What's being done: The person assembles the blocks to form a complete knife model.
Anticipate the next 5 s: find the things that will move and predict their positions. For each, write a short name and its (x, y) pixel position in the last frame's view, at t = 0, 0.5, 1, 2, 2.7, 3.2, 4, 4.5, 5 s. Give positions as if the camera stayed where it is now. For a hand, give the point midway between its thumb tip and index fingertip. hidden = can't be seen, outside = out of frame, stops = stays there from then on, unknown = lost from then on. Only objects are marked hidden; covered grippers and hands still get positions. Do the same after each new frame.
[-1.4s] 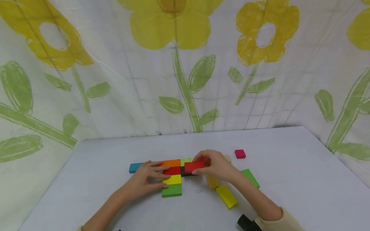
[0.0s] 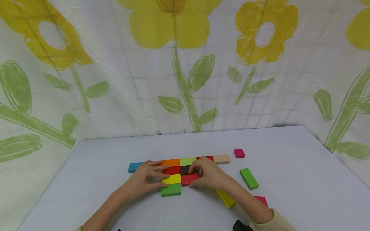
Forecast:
pale yellow rectangular block: (211, 180) (211, 180) (211, 180) (211, 180) (211, 177) (211, 176) (210, 173) (202, 172) (195, 177)
right hand: (187, 181) (187, 180) (186, 179) (193, 173) (206, 178) (207, 178) (208, 176) (201, 175) (192, 178)

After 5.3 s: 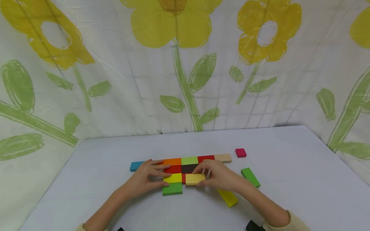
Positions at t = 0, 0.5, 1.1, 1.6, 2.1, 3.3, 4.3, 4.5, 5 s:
pale yellow rectangular block: (195, 180) (195, 186) stops
right hand: (193, 181) (191, 188) (192, 188) (192, 187) (192, 187) (234, 176) (249, 176) stops

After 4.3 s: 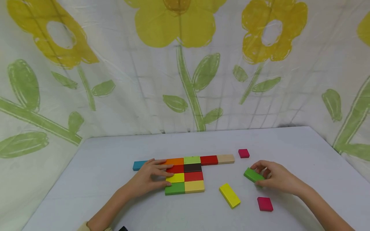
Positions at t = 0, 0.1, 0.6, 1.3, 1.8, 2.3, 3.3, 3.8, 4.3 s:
green rectangular block: (254, 176) (255, 176) (255, 176) (249, 169) (235, 160) (219, 155) (212, 165) (211, 168) (211, 168)
right hand: (252, 177) (252, 178) (251, 177) (245, 171) (231, 161) (216, 157) (207, 166) stops

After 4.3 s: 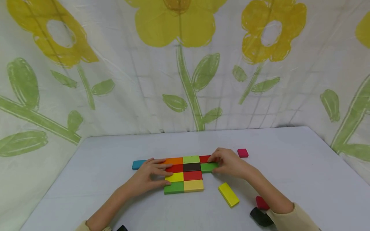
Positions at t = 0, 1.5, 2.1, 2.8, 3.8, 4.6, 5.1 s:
bright yellow rectangular block: (229, 195) (229, 195) (227, 193) (227, 182) (214, 170) (215, 176) (215, 175)
right hand: (207, 168) (218, 183) (219, 188) (221, 184) (209, 171) (213, 176) (214, 176)

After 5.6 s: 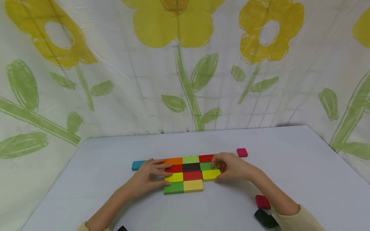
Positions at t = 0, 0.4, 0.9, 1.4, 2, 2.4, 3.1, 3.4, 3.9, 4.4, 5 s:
pink square block: (263, 202) (263, 202) (263, 202) (263, 202) (263, 202) (263, 202) (263, 202) (263, 202) (263, 202) (259, 197) (255, 192)
right hand: (211, 175) (210, 174) (210, 174) (211, 171) (212, 170) (220, 163) (241, 167) (253, 185) (260, 201) (258, 196) (256, 192)

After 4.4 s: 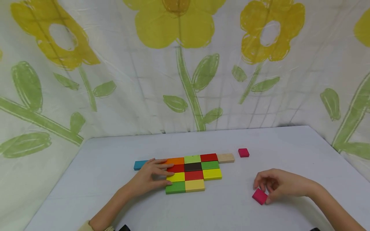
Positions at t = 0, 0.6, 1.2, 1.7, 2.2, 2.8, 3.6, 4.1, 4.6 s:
pink square block: (260, 196) (256, 192) (243, 173) (229, 162) (224, 166) stops
right hand: (260, 195) (257, 192) (243, 174) (228, 164) (223, 167) (222, 167) (214, 156) stops

